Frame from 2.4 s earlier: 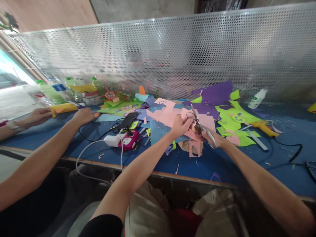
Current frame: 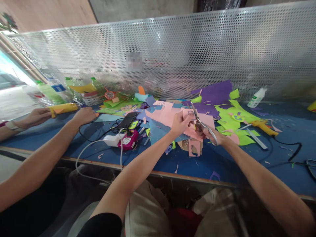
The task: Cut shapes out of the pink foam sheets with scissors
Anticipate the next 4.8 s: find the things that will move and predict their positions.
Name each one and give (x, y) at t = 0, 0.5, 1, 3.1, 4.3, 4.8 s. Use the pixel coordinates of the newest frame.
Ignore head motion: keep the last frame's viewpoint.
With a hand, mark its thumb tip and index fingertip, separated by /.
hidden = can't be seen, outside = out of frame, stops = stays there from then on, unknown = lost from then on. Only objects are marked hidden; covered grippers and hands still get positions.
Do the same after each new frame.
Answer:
right hand: (205, 131)/(198, 133) (200, 132)/(200, 132) (203, 129)/(201, 131) (196, 129)/(191, 130) (200, 129)/(195, 131) (200, 128)/(196, 130)

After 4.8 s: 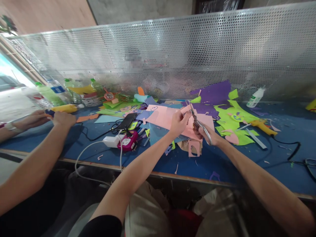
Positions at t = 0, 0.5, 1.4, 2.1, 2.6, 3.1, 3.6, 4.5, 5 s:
left hand: (190, 111)/(188, 120) (192, 108)/(188, 116) (188, 106)/(184, 112) (190, 108)/(188, 114) stops

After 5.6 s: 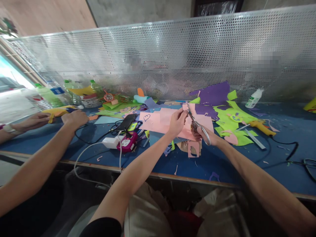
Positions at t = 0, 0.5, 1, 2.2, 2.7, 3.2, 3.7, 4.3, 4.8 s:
small pink foam piece with drawn outline: hidden hidden hidden hidden (173, 103) (182, 111) (182, 110) (182, 109) (184, 111)
left hand: (187, 110)/(186, 117) (187, 111)/(185, 117) (187, 111)/(185, 118) (186, 111)/(186, 117) (172, 103)/(174, 109) (179, 111)/(178, 117) unknown
right hand: (197, 128)/(194, 132) (196, 128)/(196, 133) (197, 128)/(197, 132) (195, 128)/(197, 132) (194, 133)/(196, 133) (202, 130)/(200, 132) stops

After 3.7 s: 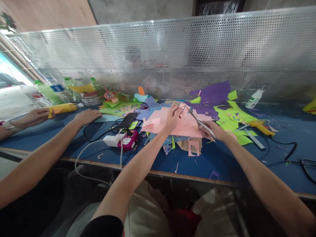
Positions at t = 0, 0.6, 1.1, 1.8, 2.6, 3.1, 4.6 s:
right hand: (199, 128)/(201, 131) (199, 128)/(198, 130) (201, 128)/(200, 132) (197, 127)/(198, 130) (198, 127)/(194, 128) (198, 127)/(198, 130) (196, 128)/(197, 129)

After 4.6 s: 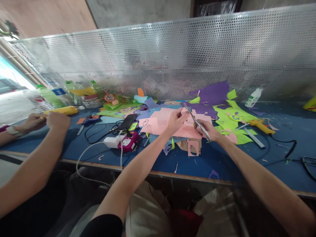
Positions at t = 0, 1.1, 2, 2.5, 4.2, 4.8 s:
metal scissors: (197, 122) (197, 122) (196, 122) (196, 122) (199, 118) (207, 114)
small pink foam piece with drawn outline: (185, 113) (185, 114) (187, 116) (188, 116) (192, 125) (194, 123)
left hand: (189, 112)/(184, 118) (188, 111)/(183, 120) (190, 113)/(184, 121) (192, 114)/(185, 122) (190, 128)/(185, 130) (192, 127)/(190, 125)
right hand: (195, 128)/(197, 129) (199, 128)/(197, 130) (195, 128)/(197, 129) (196, 128)/(196, 130) (196, 123)/(198, 122) (199, 118)/(204, 119)

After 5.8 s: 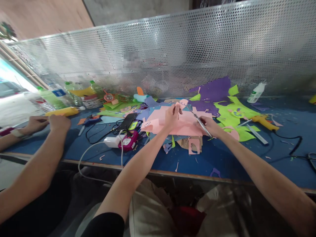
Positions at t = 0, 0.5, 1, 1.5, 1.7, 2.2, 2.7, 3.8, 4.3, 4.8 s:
metal scissors: (202, 118) (200, 122) (199, 121) (199, 120) (199, 120) (199, 120) (199, 121) (205, 112) (200, 115) (201, 115)
small pink foam piece with drawn outline: (183, 103) (190, 109) (187, 106) (189, 107) (190, 108) (192, 109) (193, 111) (195, 120) (191, 123) (191, 123)
left hand: (178, 105)/(180, 112) (186, 108)/(185, 114) (183, 106)/(183, 113) (185, 107)/(184, 114) (186, 108)/(185, 115) (188, 108)/(185, 116) (189, 110)/(186, 117) (191, 118)/(188, 124) (190, 121)/(188, 127) (190, 121)/(188, 126)

